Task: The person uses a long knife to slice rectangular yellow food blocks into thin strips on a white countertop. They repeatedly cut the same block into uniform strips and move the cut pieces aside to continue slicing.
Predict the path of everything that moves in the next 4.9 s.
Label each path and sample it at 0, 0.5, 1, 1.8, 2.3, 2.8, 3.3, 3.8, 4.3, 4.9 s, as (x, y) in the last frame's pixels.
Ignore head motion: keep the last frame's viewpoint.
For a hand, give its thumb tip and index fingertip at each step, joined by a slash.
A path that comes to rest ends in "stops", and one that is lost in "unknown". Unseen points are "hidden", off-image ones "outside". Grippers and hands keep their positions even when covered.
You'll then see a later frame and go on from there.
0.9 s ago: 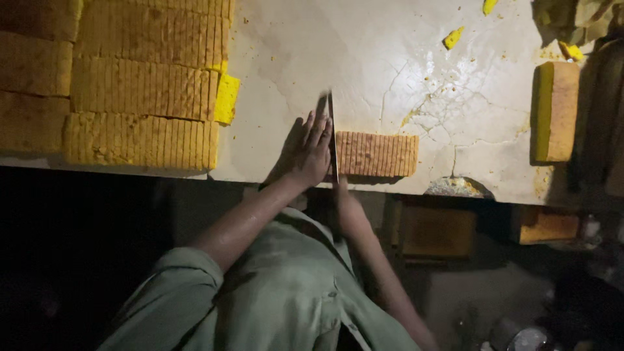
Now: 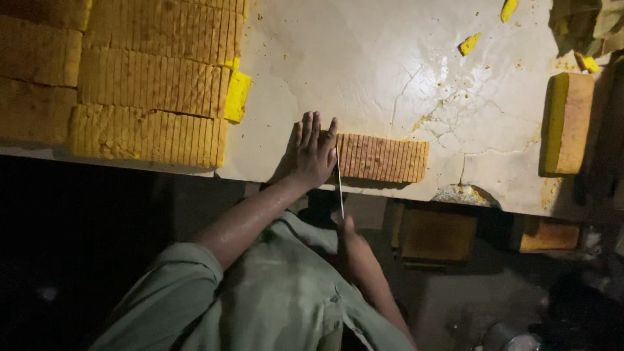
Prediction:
long knife: (340, 190) (340, 129) (336, 130) (341, 121) (334, 129) (325, 137) (412, 143) (413, 118) outside (473, 64)
sliced yellow cake block with brown top: (375, 158) (380, 160) (377, 158) (381, 159) (379, 157) (379, 156) (385, 168) (384, 166) outside outside
left hand: (335, 149)/(334, 119) (329, 146)/(332, 119) (328, 148)/(331, 118) (324, 144)/(322, 116) (320, 148)/(315, 132) (319, 140)/(313, 112) (335, 111)/(316, 79) (345, 184)/(353, 152) outside (359, 127)/(359, 100)
right hand: (351, 221)/(343, 232) (336, 187)/(346, 165) (332, 189)/(341, 165) (321, 186)/(339, 173) (315, 195)/(330, 179) (309, 202)/(324, 180) (400, 216)/(406, 200) (411, 179)/(413, 169) (407, 23)/(410, 8) (471, 118)/(477, 112)

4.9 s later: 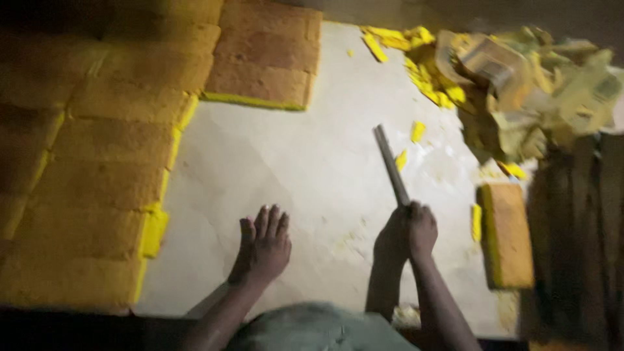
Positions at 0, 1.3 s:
long knife: (392, 168) (409, 205)
left hand: (286, 236)/(282, 213) (337, 249)/(326, 225)
right hand: (405, 215)/(409, 208) (419, 251)/(426, 245)

